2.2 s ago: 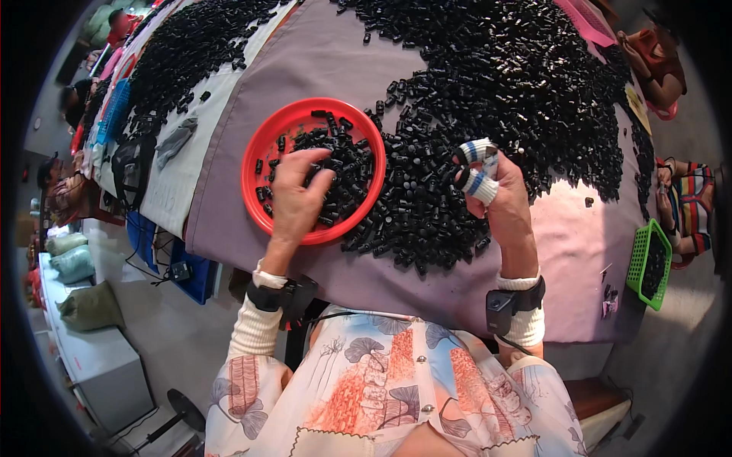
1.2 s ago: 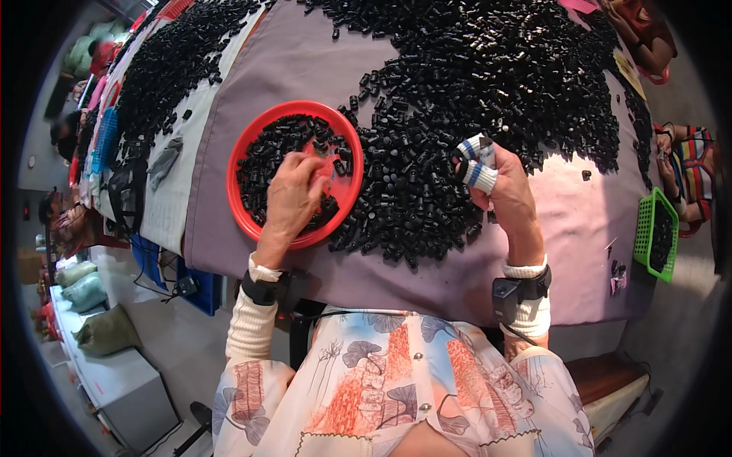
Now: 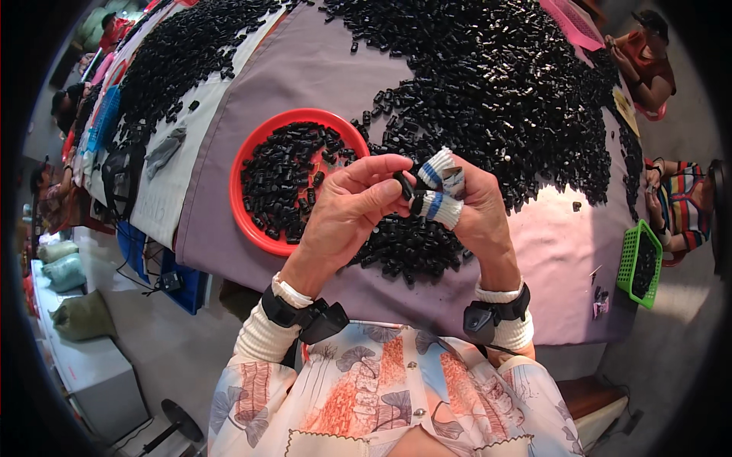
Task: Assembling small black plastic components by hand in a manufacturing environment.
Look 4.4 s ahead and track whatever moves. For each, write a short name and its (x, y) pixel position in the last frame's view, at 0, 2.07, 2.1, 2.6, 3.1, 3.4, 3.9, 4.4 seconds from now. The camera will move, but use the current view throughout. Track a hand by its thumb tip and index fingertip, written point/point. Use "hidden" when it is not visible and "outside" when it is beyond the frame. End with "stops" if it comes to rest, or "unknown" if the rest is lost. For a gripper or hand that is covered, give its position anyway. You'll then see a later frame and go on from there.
small metal trimming blade: (452, 177) (423, 179) (422, 179) (417, 185) (461, 165) (455, 172) stops
small black plastic cap: (404, 185) (415, 191) (415, 191) (413, 197) (320, 175) hidden hidden hidden
small black plastic cap: hidden hidden hidden hidden hidden (404, 200) (417, 197) (416, 179)
left hand: (391, 183)/(406, 161) (403, 178)/(419, 161) (402, 178)/(419, 161) (401, 179)/(416, 164) (321, 180)/(320, 167) (400, 203)/(404, 189) (409, 201)/(414, 187) (405, 177)/(413, 168)
right hand: (414, 199)/(420, 182) (412, 211)/(417, 197) (412, 212)/(417, 197) (406, 218)/(420, 198) (446, 184)/(450, 184) (445, 193)/(447, 191) (444, 199)/(449, 199) (437, 200)/(443, 196)

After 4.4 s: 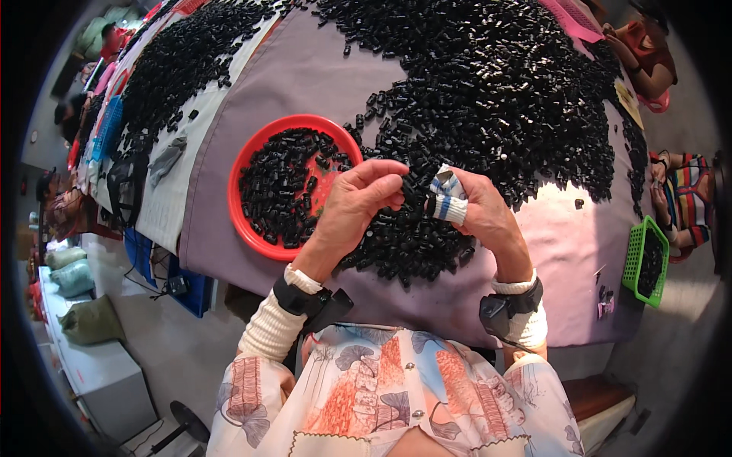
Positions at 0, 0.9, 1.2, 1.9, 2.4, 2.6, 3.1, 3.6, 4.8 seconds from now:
small metal trimming blade: (445, 179) (408, 186) (408, 188) (409, 185) (401, 188) (401, 191) (403, 177) (403, 175) (453, 147)
small black plastic cap: (406, 182) (399, 201) (399, 203) (392, 196) (393, 202) (394, 205) (383, 192) (384, 191) (312, 177)
left hand: (394, 180)/(403, 171) (381, 182)/(398, 170) (380, 183)/(399, 173) (382, 179)/(399, 170) (381, 182)/(396, 171) (381, 183)/(396, 172) (373, 186)/(386, 166) (372, 176)/(389, 167) (313, 176)/(316, 168)
right hand: (426, 203)/(434, 198) (392, 222)/(405, 201) (392, 222)/(403, 202) (390, 222)/(399, 204) (385, 229)/(394, 203) (385, 227)/(394, 205) (386, 218)/(402, 199) (386, 214)/(400, 194) (430, 173)/(440, 173)

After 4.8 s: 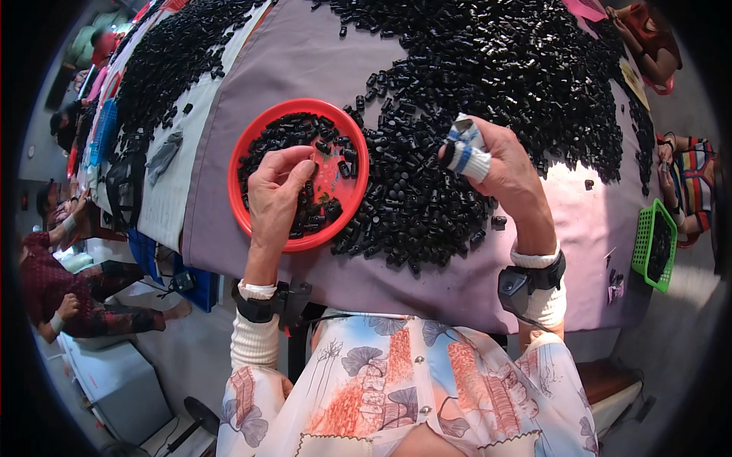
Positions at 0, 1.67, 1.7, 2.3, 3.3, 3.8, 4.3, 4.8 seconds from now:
small metal trimming blade: (462, 127) (444, 169) (441, 169) (422, 161) (416, 155) (409, 160) (405, 165) (407, 167)
small black plastic cap: hidden (403, 166) (402, 167) (399, 174) (394, 169) (396, 174) (397, 179) (400, 182)
left hand: (315, 162)/(318, 154) (379, 154)/(398, 138) (379, 155)/(397, 138) (378, 165)/(399, 145) (377, 168)/(393, 139) (380, 167)/(395, 144) stops
right hand: (439, 154)/(450, 155) (410, 193)/(413, 167) (408, 194)/(411, 168) (396, 202)/(407, 175) (396, 195)/(412, 175) (400, 200)/(416, 180) (399, 201)/(411, 184) (399, 202)/(406, 183)

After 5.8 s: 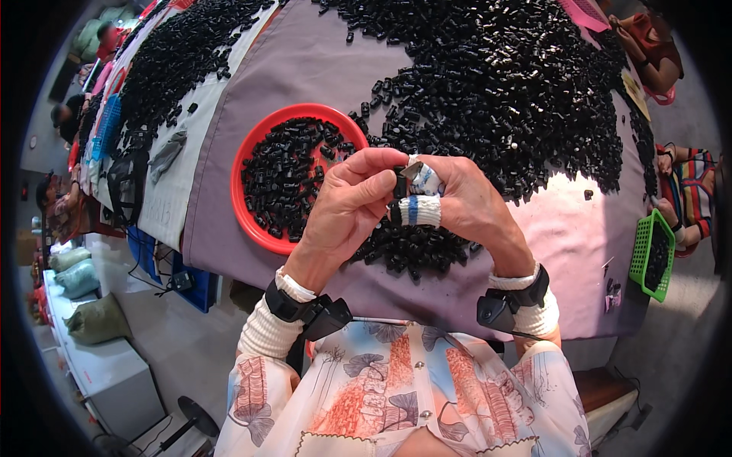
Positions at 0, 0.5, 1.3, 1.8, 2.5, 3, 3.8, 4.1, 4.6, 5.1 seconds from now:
small metal trimming blade: (412, 170) (407, 180) (418, 161) (407, 172) (407, 176) (410, 171) (448, 152) (487, 142) (483, 161) (426, 168)
small black plastic cap: (400, 184) (401, 192) (396, 180) (397, 185) (400, 188) (402, 186) (348, 161) hidden hidden hidden
small black plastic cap: hidden hidden hidden hidden hidden hidden hidden hidden (432, 187) (401, 181)
left hand: (385, 174)/(396, 153) (390, 174)/(400, 156) (386, 164)/(398, 152) (382, 165)/(399, 153) (389, 168)/(403, 153) (390, 166)/(403, 152) (337, 162)/(342, 150) (389, 188)/(386, 178) (431, 191)/(430, 177) (382, 172)/(402, 153)
right hand: (400, 208)/(411, 194) (398, 209)/(410, 191) (397, 195)/(409, 180) (396, 211)/(406, 192) (398, 206)/(404, 188) (400, 206)/(405, 186) (425, 184)/(431, 175) (461, 163)/(470, 170) (466, 185)/(474, 188) (404, 208)/(419, 187)

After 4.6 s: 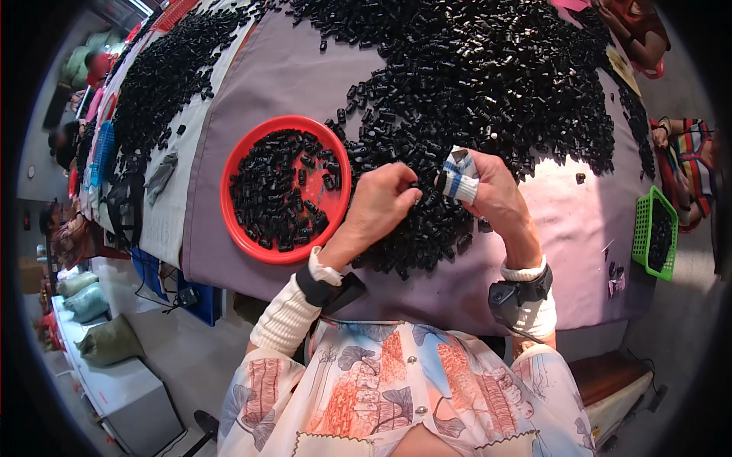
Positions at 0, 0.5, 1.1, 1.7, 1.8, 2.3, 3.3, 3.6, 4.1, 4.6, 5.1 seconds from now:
small metal trimming blade: (459, 155) (394, 168) (378, 181) (396, 166) (398, 165) (384, 173) (384, 188) (383, 188) (381, 181) (384, 177) (383, 171)
small black plastic cap: (414, 186) (368, 184) (369, 197) (367, 180) (367, 181) (368, 188) (376, 204) (374, 201) (371, 197) (366, 187) (367, 190)
left hand: (413, 190)/(411, 176) (349, 177)/(368, 157) (350, 185)/(369, 166) (355, 181)/(367, 153) (354, 183)/(366, 154) (352, 188)/(364, 160) (360, 193)/(373, 172) (358, 190)/(370, 167) (355, 188)/(370, 163) (351, 185)/(364, 161) (358, 179)/(366, 165)
right hand: (443, 181)/(452, 184) (374, 210)/(391, 188) (364, 223)/(375, 196) (371, 206)/(383, 181) (373, 205)/(385, 181) (371, 216)/(387, 191) (375, 221)/(382, 202) (374, 219)/(384, 205) (369, 223)/(382, 200) (370, 215)/(379, 196) (366, 209)/(377, 189)

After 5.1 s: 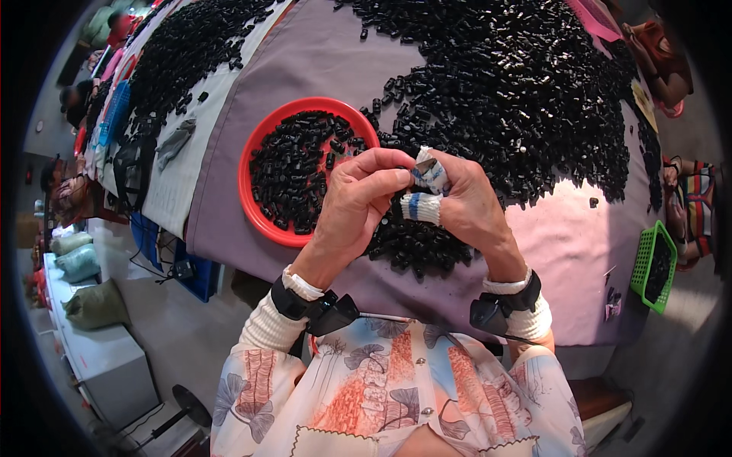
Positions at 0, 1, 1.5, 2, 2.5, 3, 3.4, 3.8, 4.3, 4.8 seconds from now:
small metal trimming blade: (424, 167) (415, 172) (516, 150) (514, 161) (487, 165) (423, 165) (414, 172) (424, 167) (436, 172) (444, 167)
small black plastic cap: (407, 183) (383, 171) hidden hidden hidden hidden hidden hidden hidden hidden
small black plastic cap: hidden hidden hidden hidden (427, 157) (402, 176) (403, 184) (400, 174) (401, 174) (406, 177)
left hand: (400, 171)/(409, 158) (370, 158)/(384, 147) (413, 188)/(412, 173) (403, 172)/(413, 158) (420, 161)/(425, 154) (384, 168)/(405, 154) (387, 172)/(403, 156) (385, 165)/(399, 150) (382, 160)/(392, 146) (385, 165)/(403, 152)
right hand: (403, 202)/(415, 183) (408, 199)/(412, 181) (492, 165)/(496, 171) (490, 177)/(496, 182) (463, 189)/(469, 187) (402, 203)/(421, 182) (401, 210)/(415, 188) (404, 203)/(417, 181) (409, 191)/(418, 170) (412, 194)/(416, 179)

